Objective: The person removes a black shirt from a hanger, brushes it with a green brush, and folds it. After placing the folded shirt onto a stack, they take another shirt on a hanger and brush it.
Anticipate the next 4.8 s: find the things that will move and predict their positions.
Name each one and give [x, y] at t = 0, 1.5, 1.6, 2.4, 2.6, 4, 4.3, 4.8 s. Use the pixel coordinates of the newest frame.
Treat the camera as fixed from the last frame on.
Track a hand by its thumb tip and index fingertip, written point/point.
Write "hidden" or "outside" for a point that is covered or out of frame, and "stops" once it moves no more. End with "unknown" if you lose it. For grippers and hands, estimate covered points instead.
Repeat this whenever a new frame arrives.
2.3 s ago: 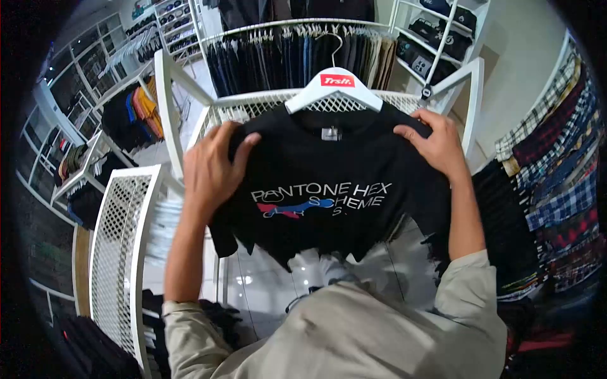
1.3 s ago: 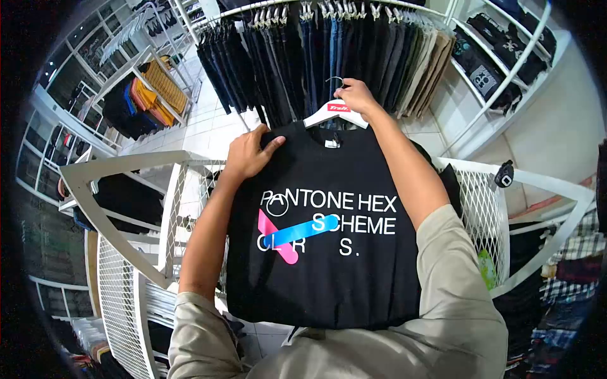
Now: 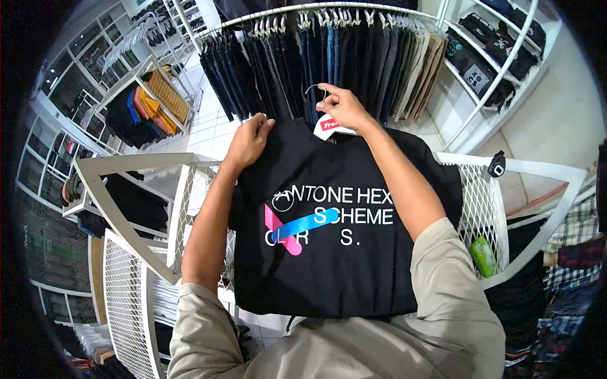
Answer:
black printed T-shirt: [327, 223] [332, 213] [332, 214] [336, 216] [330, 223] [337, 260] [332, 263] [327, 254]
left hand: [272, 119]/[263, 129] [260, 111]/[253, 120] [256, 115]/[248, 122] [342, 273]/[325, 248] [329, 288]/[316, 275] [314, 349]/[320, 341] [287, 349]/[292, 339] [267, 295]/[262, 286]
right hand: [318, 106]/[321, 86] [335, 154]/[318, 155] [336, 140]/[323, 138] [418, 142]/[421, 141] [407, 159]/[414, 153] [388, 345]/[391, 339] [351, 362]/[360, 348] [360, 321]/[373, 310]

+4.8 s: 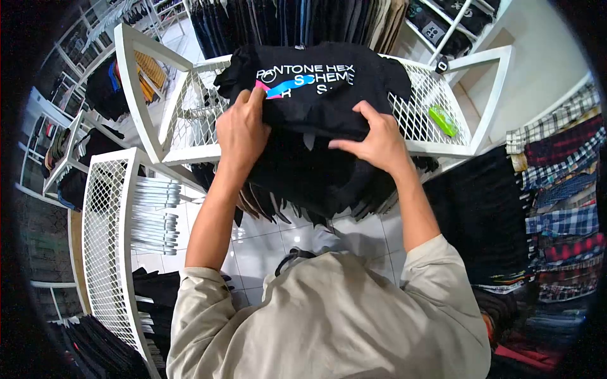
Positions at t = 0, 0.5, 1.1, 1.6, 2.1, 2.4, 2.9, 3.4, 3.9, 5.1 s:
black printed T-shirt: [308, 118] [313, 106] stops
white hanger with red label: hidden [311, 131] [337, 140] [340, 135] [340, 135] [325, 142] [245, 274] [184, 280] [145, 267] hidden
left hand: [260, 124]/[260, 98] [290, 135]/[293, 125] [288, 132]/[287, 112] [281, 134]/[282, 112] [354, 158]/[342, 157] [326, 174]/[321, 170] [238, 291]/[231, 285] [210, 281]/[200, 275] [158, 284]/[162, 271] [181, 255]/[191, 243]
right hand: [346, 138]/[354, 113] [306, 131]/[320, 124] [340, 161]/[352, 155] [369, 214]/[376, 189] [363, 216]/[362, 187] [369, 201]/[364, 177] [321, 221]/[306, 213] [221, 276]/[219, 271] [153, 268]/[158, 267] [215, 222]/[209, 209]

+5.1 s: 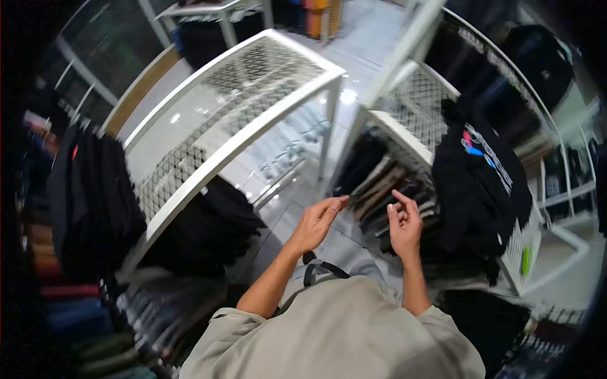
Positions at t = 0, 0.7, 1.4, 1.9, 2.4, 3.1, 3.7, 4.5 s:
black printed T-shirt: [479, 180] [479, 180] [476, 173] [532, 214] [511, 301] [480, 328] [476, 331] [461, 310]
left hand: [338, 203]/[345, 199] [497, 127]/[491, 122] [485, 89]/[480, 86] [550, 97]/[544, 84] [584, 159]/[579, 137] [511, 226]/[517, 224] [531, 326]/[539, 320] [498, 285]/[501, 287]
right hand: [391, 206]/[394, 192] [521, 174]/[521, 171] [532, 154]/[532, 156] [583, 232]/[587, 227] unknown

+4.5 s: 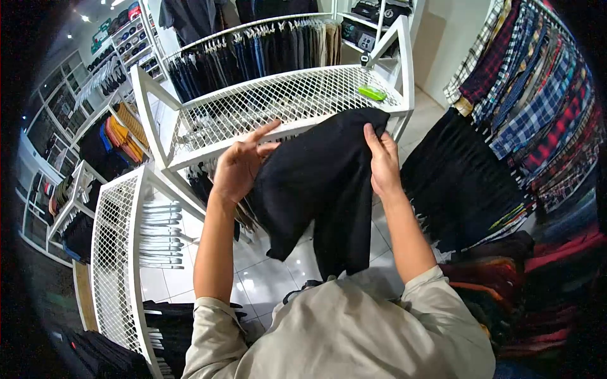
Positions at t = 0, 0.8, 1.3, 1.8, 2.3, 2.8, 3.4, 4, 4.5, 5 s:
black printed T-shirt: [318, 180] [342, 176] [290, 151] [244, 172] [261, 178] [257, 122] [277, 135] [268, 139] [274, 148] [271, 141]
left hand: [250, 139]/[283, 132] [332, 145]/[325, 138] [260, 56]/[265, 61] [137, 78]/[148, 79] [134, 138]/[139, 137] [126, 71]/[119, 76] [191, 82]/[189, 86] [166, 109]/[174, 110] [184, 123]/[187, 113] [177, 104]/[178, 101]
right hand: [369, 125]/[359, 125] [385, 127]/[374, 131] [333, 202]/[328, 198] [356, 205]/[359, 194] [390, 115]/[387, 111] [390, 44]/[385, 45] [323, 63]/[324, 64] [352, 79]/[348, 74] [336, 82]/[338, 79] [336, 64]/[339, 64]

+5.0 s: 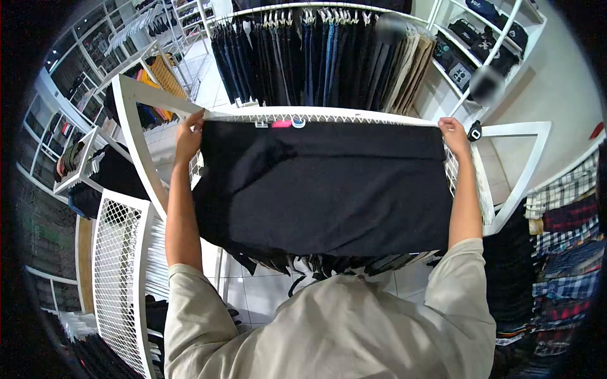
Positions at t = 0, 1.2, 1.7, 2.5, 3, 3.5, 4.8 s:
black printed T-shirt: [321, 188] [322, 182] [322, 182] [322, 182] [321, 182] [324, 186] [314, 162]
green brush: hidden [468, 200] [479, 193] stops
left hand: [199, 119]/[202, 111] [459, 242]/[462, 234] [466, 223]/[467, 217] [251, 237]/[241, 225] [259, 263]/[254, 256] [195, 268]/[201, 261] [199, 210]/[193, 215]
right hand: [439, 123]/[441, 121] [470, 211]/[479, 195] [475, 204]/[485, 191] [346, 260]/[344, 247] [355, 253]/[355, 243] [418, 245]/[417, 234] [271, 232]/[273, 210]

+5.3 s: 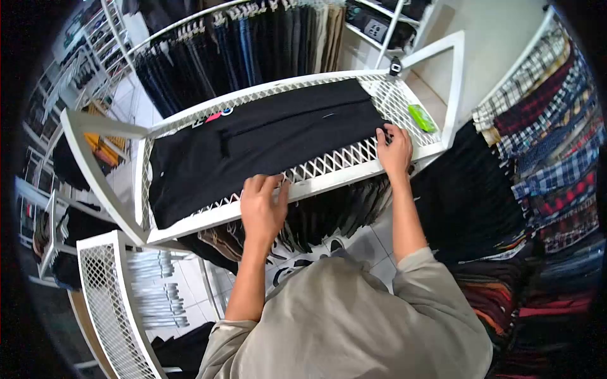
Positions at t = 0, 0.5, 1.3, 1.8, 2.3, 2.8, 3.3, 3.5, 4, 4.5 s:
black printed T-shirt: [266, 142] [266, 142] [275, 156] [272, 157] [249, 156] [234, 175] [238, 179] [233, 174] [216, 148] [321, 128]
left hand: [284, 186]/[280, 179] [320, 160]/[317, 148] [407, 149]/[403, 139] [371, 120]/[371, 115] [181, 163]/[181, 158] [144, 208]/[142, 205] [156, 203]/[146, 210] [158, 205]/[151, 211] [149, 194]/[134, 194] [264, 57]/[251, 21]
right hand: [378, 131]/[385, 127] [378, 122]/[385, 121] [368, 95]/[368, 88] [355, 73]/[351, 73] [213, 84]/[212, 83] [159, 135]/[163, 131] [164, 138]/[169, 131] [160, 133]/[166, 121] [201, 82]/[199, 69] [396, 49]/[393, 42]

